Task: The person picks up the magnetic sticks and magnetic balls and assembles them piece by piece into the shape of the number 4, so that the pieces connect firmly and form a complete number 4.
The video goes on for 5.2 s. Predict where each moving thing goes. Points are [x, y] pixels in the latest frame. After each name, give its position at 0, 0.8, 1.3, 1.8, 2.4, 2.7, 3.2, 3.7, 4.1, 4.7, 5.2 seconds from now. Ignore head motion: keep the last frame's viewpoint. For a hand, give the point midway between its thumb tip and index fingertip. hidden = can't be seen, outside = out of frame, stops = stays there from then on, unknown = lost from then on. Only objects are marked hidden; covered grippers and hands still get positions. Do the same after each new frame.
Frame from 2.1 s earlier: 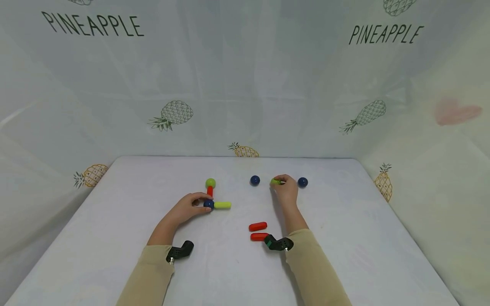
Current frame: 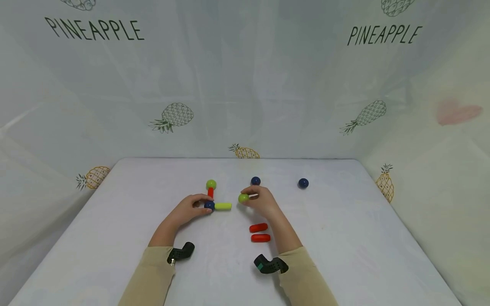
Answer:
green magnetic ball: [243, 199] [238, 206] stops
right hand: [242, 200] [236, 208] [235, 208] [235, 209] [245, 202] [249, 209] [255, 221] [255, 230] [256, 232] [255, 231] [254, 227]

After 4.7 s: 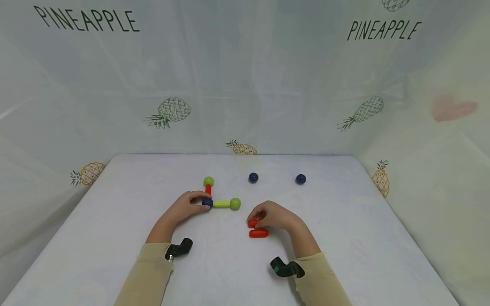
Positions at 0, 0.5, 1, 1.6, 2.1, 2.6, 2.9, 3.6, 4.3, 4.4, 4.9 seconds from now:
red magnetic stick: [255, 224] [254, 220] [253, 209] [250, 198] [244, 188] [240, 185] [238, 185] [235, 189] stops
right hand: [253, 227] [252, 223] [252, 211] [248, 199] [243, 186] [239, 182] [237, 182] [234, 185] [234, 186] [235, 186] [241, 184]

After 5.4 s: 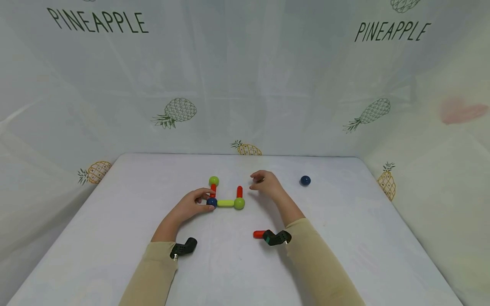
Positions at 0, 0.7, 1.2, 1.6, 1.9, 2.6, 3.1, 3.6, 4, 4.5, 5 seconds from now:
dark blue magnetic ball: hidden [259, 177] [258, 175] [259, 175] [258, 175] [252, 177] [246, 179] [243, 179] stops
right hand: [251, 183] [257, 178] [257, 177] [256, 176] [256, 176] [251, 177] [245, 178] [242, 178] stops

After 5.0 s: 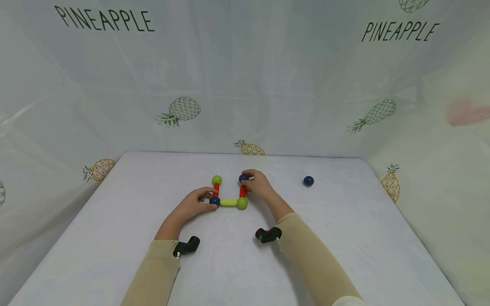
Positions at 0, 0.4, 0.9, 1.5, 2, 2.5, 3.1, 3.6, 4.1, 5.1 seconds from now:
right hand: [242, 178] [242, 178] [242, 178] [242, 179] [241, 179] [241, 180] [247, 181] [252, 188] [261, 200] [261, 229]

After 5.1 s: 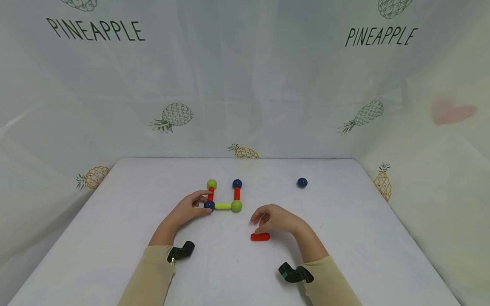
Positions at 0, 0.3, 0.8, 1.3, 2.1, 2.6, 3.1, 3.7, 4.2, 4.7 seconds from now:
red magnetic stick: [260, 237] [260, 237] [260, 237] [259, 237] [258, 237] [256, 235] [252, 227] [244, 221] [241, 220] [238, 219]
right hand: [255, 231] [255, 236] [256, 240] [257, 243] [257, 243] [255, 242] [251, 230] [241, 220] [238, 218] [237, 217]

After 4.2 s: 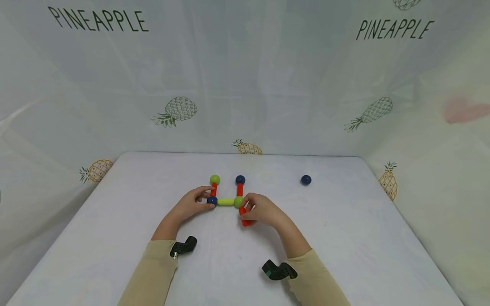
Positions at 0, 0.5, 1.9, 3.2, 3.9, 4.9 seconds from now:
right hand: [241, 215] [240, 214] [238, 214] [257, 197] [278, 187] [299, 175]

